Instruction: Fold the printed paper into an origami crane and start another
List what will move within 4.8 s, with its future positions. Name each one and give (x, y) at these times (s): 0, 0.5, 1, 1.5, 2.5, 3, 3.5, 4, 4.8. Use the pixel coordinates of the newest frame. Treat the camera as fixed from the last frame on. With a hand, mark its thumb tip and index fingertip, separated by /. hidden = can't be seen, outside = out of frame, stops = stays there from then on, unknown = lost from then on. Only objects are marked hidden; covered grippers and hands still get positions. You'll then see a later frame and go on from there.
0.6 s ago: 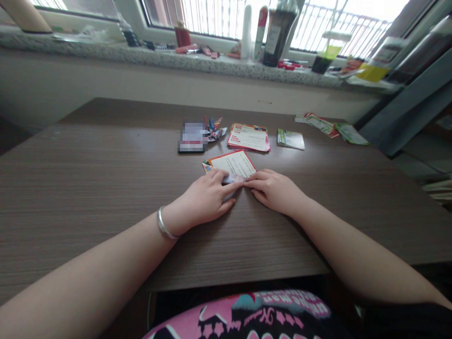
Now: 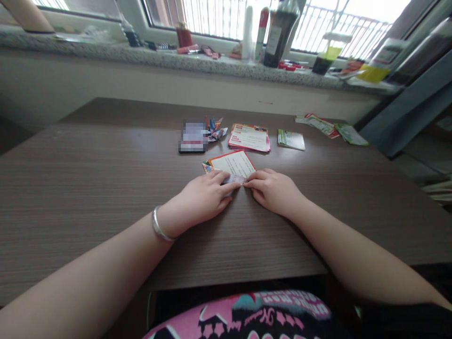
colorful printed paper sheet: (234, 168) (234, 169) (233, 170) (234, 170) (235, 191) (238, 186) (240, 181) (242, 182) (247, 175)
left hand: (232, 196)/(240, 184) (217, 192)/(227, 188) (211, 191)/(217, 192) (211, 189)/(212, 193) (226, 191)/(227, 179) (234, 196)/(232, 189) (233, 199)/(235, 192) (232, 202)/(234, 187) (233, 192)/(233, 190)
right hand: (253, 189)/(245, 188) (255, 190)/(246, 188) (261, 188)/(252, 189) (274, 187)/(267, 190) (260, 186)/(249, 183) (256, 191)/(247, 188) (255, 197)/(247, 190) (255, 209)/(243, 192) (258, 202)/(243, 193)

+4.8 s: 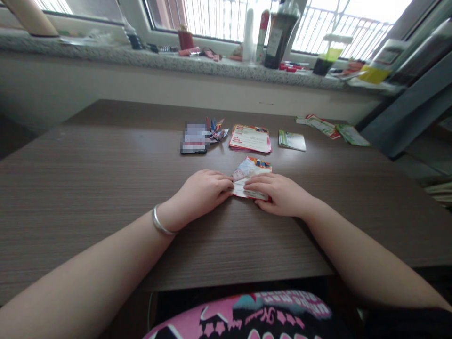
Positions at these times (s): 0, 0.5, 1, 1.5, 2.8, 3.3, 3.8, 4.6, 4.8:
colorful printed paper sheet: (247, 175) (253, 179) (256, 180) (257, 179) (270, 167) (266, 168) stops
left hand: (233, 192)/(233, 190) (234, 198)/(240, 193) (235, 197)/(242, 186) (235, 199)/(242, 189) (239, 202)/(248, 194) (239, 201)/(246, 194) (239, 201)/(245, 194) (233, 201)/(242, 194) (230, 200)/(237, 197)
right hand: (258, 202)/(244, 193) (260, 193)/(258, 196) (261, 181)/(263, 185) (260, 181)/(265, 184) (249, 185)/(253, 187) stops

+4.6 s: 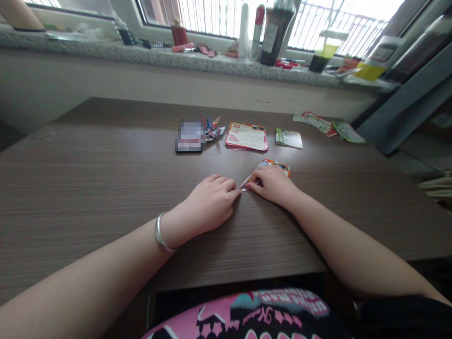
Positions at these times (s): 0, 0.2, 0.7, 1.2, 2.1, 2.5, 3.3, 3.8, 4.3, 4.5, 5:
colorful printed paper sheet: (263, 168) (264, 168) (265, 167) (245, 165) (246, 165) (244, 165) (246, 167) (245, 167) (246, 167) (245, 168) (243, 173)
left hand: (232, 202)/(241, 195) (229, 201)/(235, 198) (234, 199)/(243, 191) (230, 198)/(232, 194) (231, 198)/(236, 191) (228, 198)/(234, 192) (226, 197)/(230, 197) (225, 197)/(228, 198) (225, 198)/(227, 201) (225, 197)/(226, 199) (230, 196)/(233, 196)
right hand: (246, 184)/(253, 186) (247, 185)/(253, 186) (245, 183)/(248, 185) (244, 190)/(236, 187) (246, 193)/(236, 188) (251, 187)/(239, 186) (268, 171)/(260, 172) (273, 169)/(266, 171) (275, 170)/(268, 171) (273, 171)/(268, 171) (259, 177)/(253, 170)

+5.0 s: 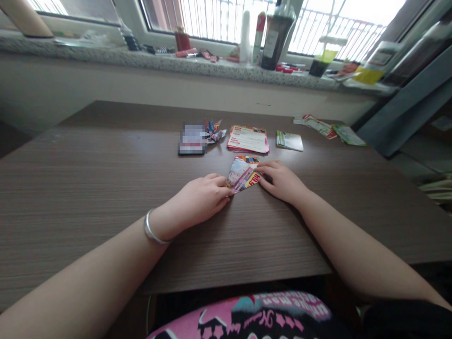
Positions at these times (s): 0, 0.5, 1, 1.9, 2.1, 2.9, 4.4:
colorful printed paper sheet: (242, 174) (242, 177) (242, 178) (240, 180) (240, 180) (240, 189) (241, 187)
left hand: (229, 197)/(232, 197) (232, 196)/(241, 185) (224, 200)/(240, 188) (222, 189)/(234, 182) (223, 191)/(234, 185) (230, 194)/(235, 188) (228, 191)/(230, 188)
right hand: (259, 179)/(253, 172) (257, 183)/(249, 175) (258, 183)/(249, 176) (259, 181)/(252, 178) (260, 178)/(255, 180) (254, 188)/(251, 187) (255, 189)/(249, 178)

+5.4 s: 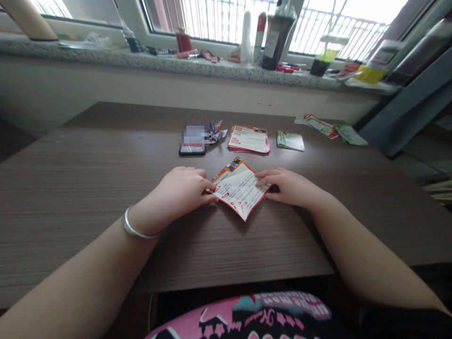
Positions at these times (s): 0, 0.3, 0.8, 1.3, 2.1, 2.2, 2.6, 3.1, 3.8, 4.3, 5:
colorful printed paper sheet: (241, 187) (240, 186) (239, 183) (238, 178) (238, 176) (237, 176) (237, 178) (239, 175) (238, 171) (235, 182) (235, 178)
left hand: (216, 197)/(213, 194) (214, 194)/(209, 194) (212, 190)/(206, 193) (208, 187)/(203, 192) (224, 183)/(205, 186) (225, 184)/(205, 185) (219, 189)/(206, 185) (206, 186)/(203, 186) (220, 181)/(221, 182) (226, 200)/(225, 200) (231, 211)/(237, 194)
right hand: (264, 196)/(256, 189) (266, 190)/(261, 190) (267, 187)/(265, 191) (268, 187)/(267, 191) (252, 183)/(267, 187) (251, 184)/(267, 187) (255, 187)/(269, 188) (264, 185)/(270, 188) (261, 183)/(260, 183) (255, 192)/(254, 194) (250, 191)/(250, 193)

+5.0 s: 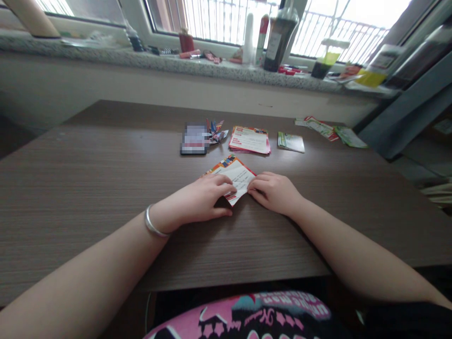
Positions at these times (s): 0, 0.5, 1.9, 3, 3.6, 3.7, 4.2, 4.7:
left hand: (231, 212)/(238, 195) (232, 209)/(238, 194) (229, 190)/(219, 195) (221, 185)/(213, 187) stops
right hand: (250, 192)/(250, 194) (249, 192)/(251, 195) (247, 194)/(248, 195) (243, 196)/(238, 192) stops

